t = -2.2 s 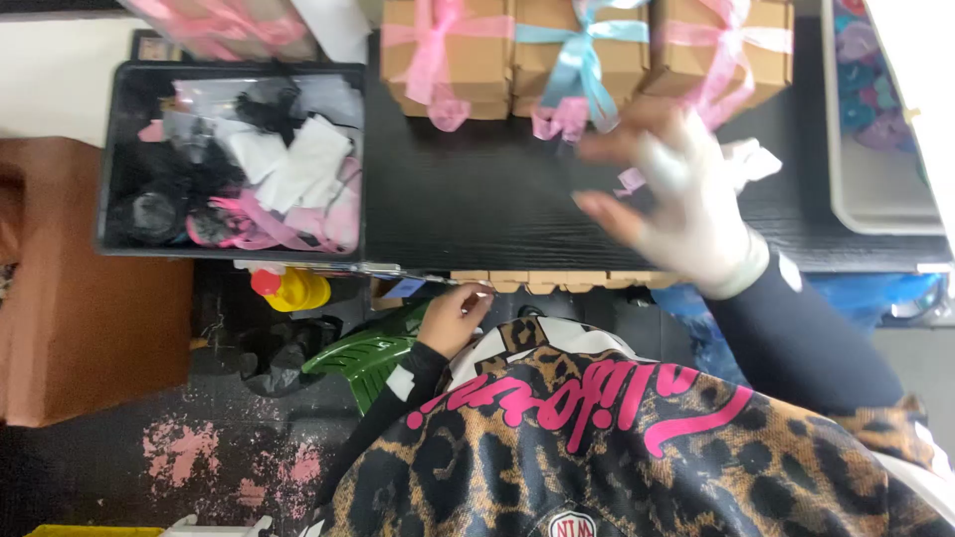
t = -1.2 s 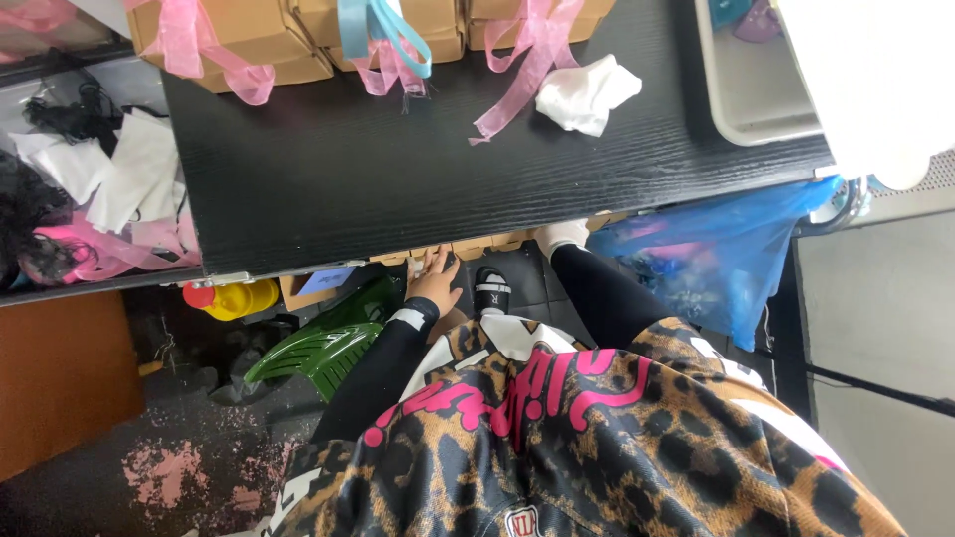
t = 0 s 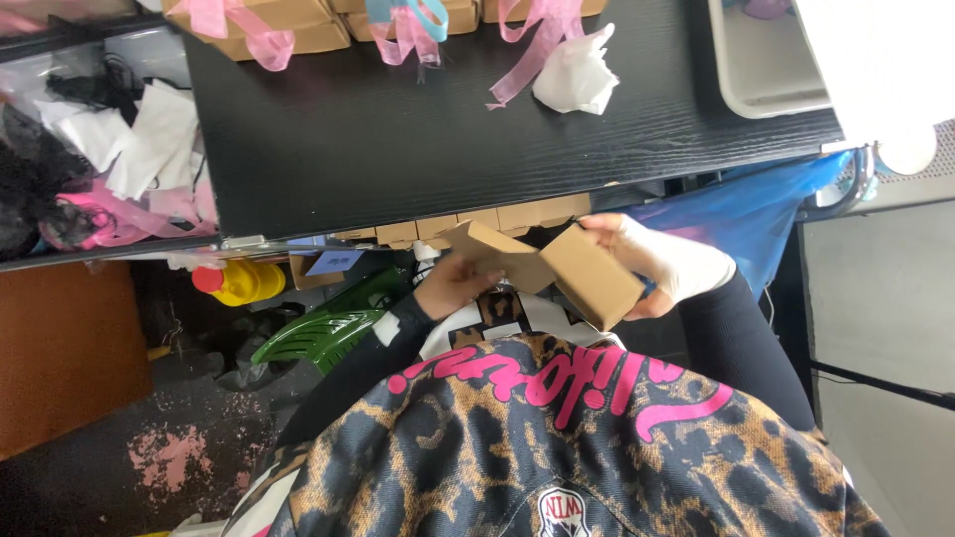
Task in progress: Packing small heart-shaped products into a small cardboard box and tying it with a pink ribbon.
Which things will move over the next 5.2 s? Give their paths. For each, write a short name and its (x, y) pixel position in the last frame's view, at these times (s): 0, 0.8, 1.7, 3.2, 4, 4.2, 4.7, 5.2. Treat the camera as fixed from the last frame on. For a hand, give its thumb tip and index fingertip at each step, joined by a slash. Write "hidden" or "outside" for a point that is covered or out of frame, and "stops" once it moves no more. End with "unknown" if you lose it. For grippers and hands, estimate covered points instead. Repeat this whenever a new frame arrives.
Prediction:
small cardboard box with hinged lid: (549, 268) (436, 136) (484, 91) stops
clump of black, white and blue shredded paper: hidden hidden hidden (584, 235) (598, 221) (595, 220) (600, 221) (575, 238)
blue plastic bag: (739, 216) (739, 216) (709, 226) (710, 209) (713, 188) (715, 186) (715, 190) (708, 191)
left hand: (498, 278)/(507, 261) (353, 21)/(348, 26) (519, 265)/(524, 259) (545, 245)/(552, 213) (547, 246)/(538, 238) (549, 246)/(544, 223) (555, 248)/(545, 240) (553, 241)/(540, 231)
right hand: (630, 324)/(581, 221) (617, 234)/(611, 223) (654, 222)/(651, 215) (610, 245)/(620, 216) (658, 191)/(644, 182) (633, 196)/(624, 191) (656, 187)/(636, 179) (594, 243)/(583, 216)

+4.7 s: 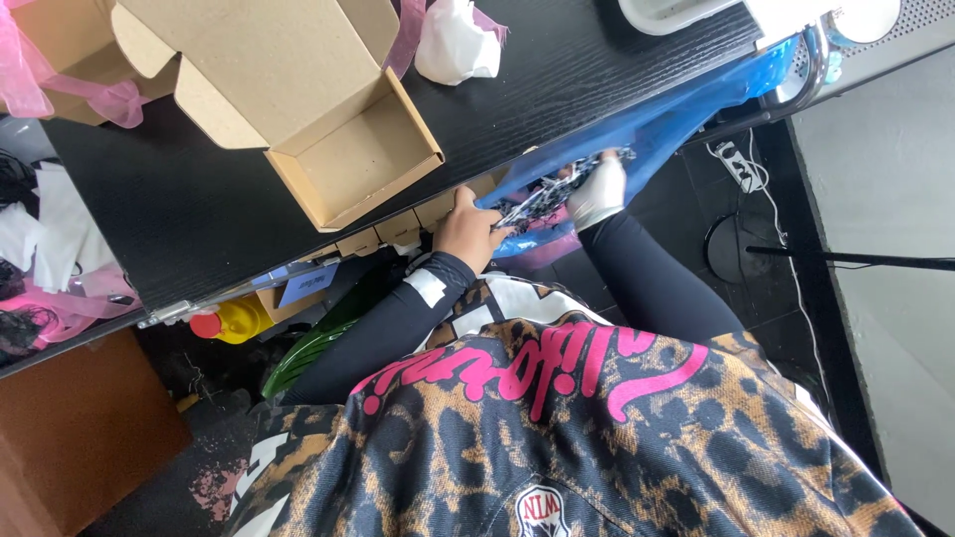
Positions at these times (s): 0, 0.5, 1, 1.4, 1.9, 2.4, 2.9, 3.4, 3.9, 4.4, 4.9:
clump of black, white and blue shredded paper: (552, 191) (529, 215) (553, 181) (561, 191) (656, 143) (630, 166) (586, 213) (519, 270) (458, 257) (437, 249) (387, 248)
blue plastic bag: (634, 149) (628, 152) (611, 147) (626, 141) (611, 157) (602, 164) (631, 153) (679, 220) stops
left hand: (509, 233)/(497, 226) (505, 225)/(491, 218) (499, 231)/(491, 226) (497, 229)/(490, 226) (494, 233)/(491, 228) (492, 226)/(486, 199) (512, 231)/(513, 214) (490, 203)/(532, 212) (442, 248)/(468, 200) (402, 193)/(436, 220) (300, 212)/(370, 138)
right hand: (606, 139)/(583, 135) (552, 215)/(534, 190) (590, 145)/(590, 143) (584, 157)/(565, 158) (683, 119)/(664, 119) (611, 191)/(603, 163) (586, 201)/(574, 179) (505, 287)/(494, 254) (487, 305)/(449, 234) (420, 208)/(409, 176) (419, 319)/(373, 300)

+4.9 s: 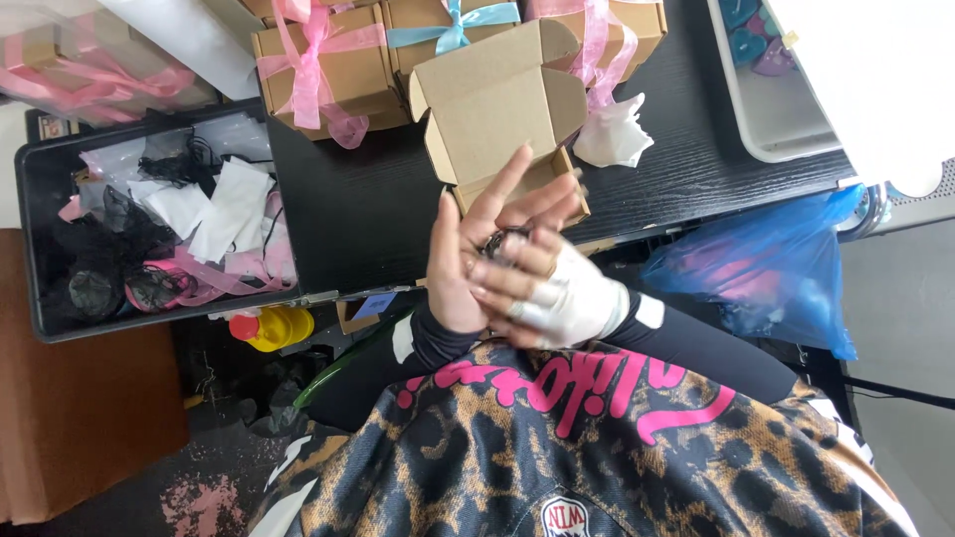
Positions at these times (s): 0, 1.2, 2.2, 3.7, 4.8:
clump of black, white and blue shredded paper: (504, 246) (490, 175) (504, 208) (526, 219) (514, 221)
left hand: (448, 202)/(521, 152) (507, 175)/(466, 137) (510, 253)/(501, 216) (510, 285)/(511, 223) (515, 268)/(499, 243)
right hand: (507, 318)/(478, 291) (551, 242)/(565, 218) (526, 278)/(522, 209) (554, 292)/(549, 225) (535, 262)/(545, 249)

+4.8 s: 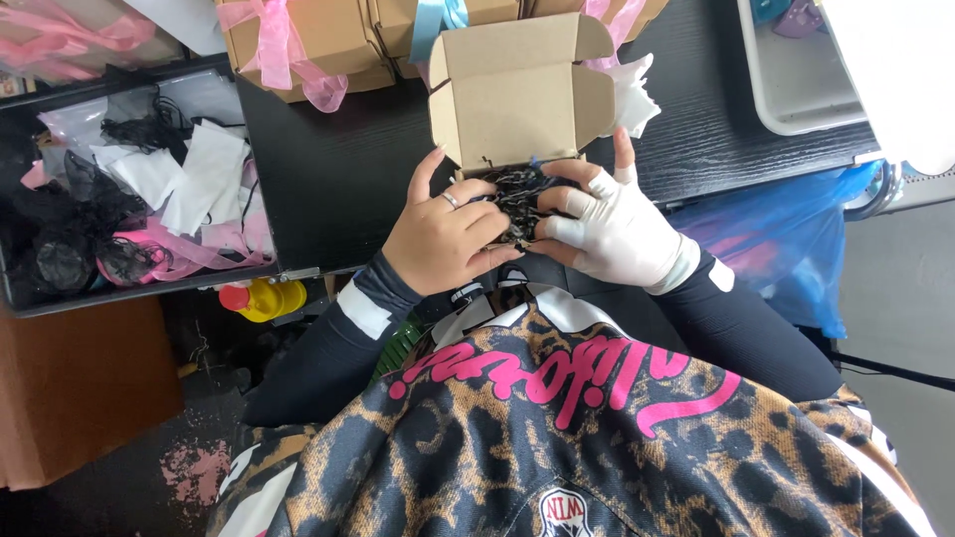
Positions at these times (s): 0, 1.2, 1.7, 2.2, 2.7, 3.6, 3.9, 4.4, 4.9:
clump of black, white and blue shredded paper: (516, 201) (527, 189) (530, 191) (534, 193) (531, 193) (529, 192) (526, 195) stops
left hand: (517, 251)/(501, 225) (514, 245)/(506, 226) (514, 246)/(505, 228) (521, 246)/(507, 216) (521, 259)/(485, 229) (528, 260)/(503, 198) (531, 266)/(501, 203) (520, 277)/(498, 217) (519, 278)/(496, 236)
right hand: (538, 246)/(548, 232) (539, 266)/(528, 241) (537, 261)/(550, 232) (562, 261)/(570, 199) (551, 257)/(568, 204) (543, 263)/(549, 195) (533, 262)/(545, 188) (558, 262)/(566, 198) (545, 272)/(553, 213)

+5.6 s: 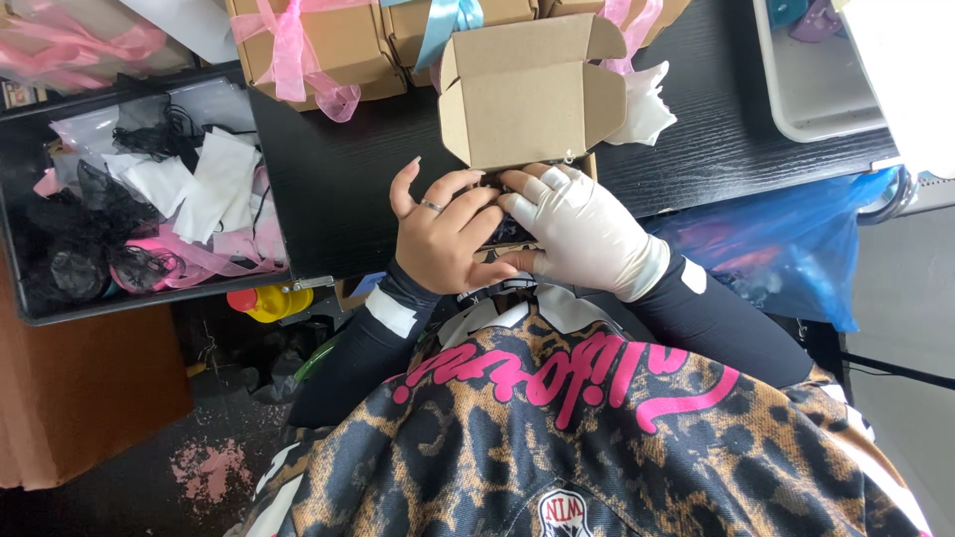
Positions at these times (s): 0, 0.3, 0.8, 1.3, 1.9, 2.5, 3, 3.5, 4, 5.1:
clump of black, white and blue shredded paper: (510, 212) (532, 200) (516, 197) (513, 127) stops
crumpled white tissue: (645, 107) (645, 107) (645, 107) (645, 107) (611, 144) (673, 163) (892, 104) outside outside outside
indigo heart-shaped candle: hidden hidden hidden hidden hidden hidden hidden outside outside (738, 76)
white panel with cartoon print: (903, 78) (903, 78) (903, 78) (903, 78) (903, 78) (903, 78) outside outside outside outside
left hand: (519, 263)/(493, 209) (532, 268)/(497, 209) (531, 260)/(501, 213) (528, 252)/(500, 220) (498, 236)/(495, 217) (504, 226)/(501, 208) (629, 276)/(644, 267) (808, 118)/(813, 99) outside (707, 114)/(717, 54)
right hand: (507, 262)/(506, 199) (552, 206)/(571, 173) (523, 246)/(533, 199) (626, 166)/(636, 154) (605, 177)/(616, 151) (678, 157)/(702, 135) (888, 128)/outside outside outside outside

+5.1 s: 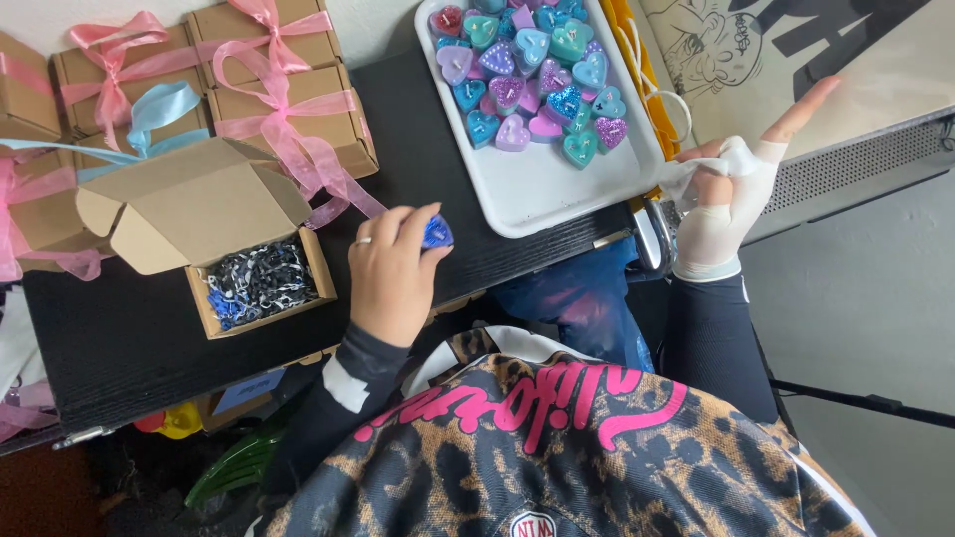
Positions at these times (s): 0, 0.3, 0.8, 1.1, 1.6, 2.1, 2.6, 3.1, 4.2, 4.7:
crumpled white tissue: (704, 167) (694, 138) (598, 130) (587, 125) (502, 265) (422, 297) (404, 333) (227, 388) (277, 383) (279, 403)
indigo heart-shaped candle: (434, 233) (416, 254) (414, 256) (412, 258) (379, 329) (277, 394) (235, 413) (204, 417) (208, 441) (228, 451)
glittery turquoise heart-shaped candle: (564, 103) (564, 103) (564, 103) (571, 105) (452, 261) (328, 321) (113, 415) stops
white panel with cartoon print: (791, 72) (765, 101) (765, 101) (765, 101) (765, 101) (765, 101) hidden hidden hidden hidden
left hand: (449, 248)/(437, 205) (430, 268)/(415, 228) (436, 269)/(407, 223) (432, 268)/(410, 232) (411, 339)/(389, 294) (330, 394)/(295, 349) (294, 413)/(257, 359) (270, 402)/(205, 348) (282, 429)/(234, 396) (300, 440)/(273, 403)
right hand: (710, 160)/(684, 173) (668, 118)/(681, 135) (548, 136)/(609, 112) (554, 116)/(599, 118) (457, 268)/(481, 235) (387, 299)/(417, 274) (390, 312)/(406, 270) (264, 395)/(220, 374) (313, 380)/(298, 357) (287, 427)/(279, 388)

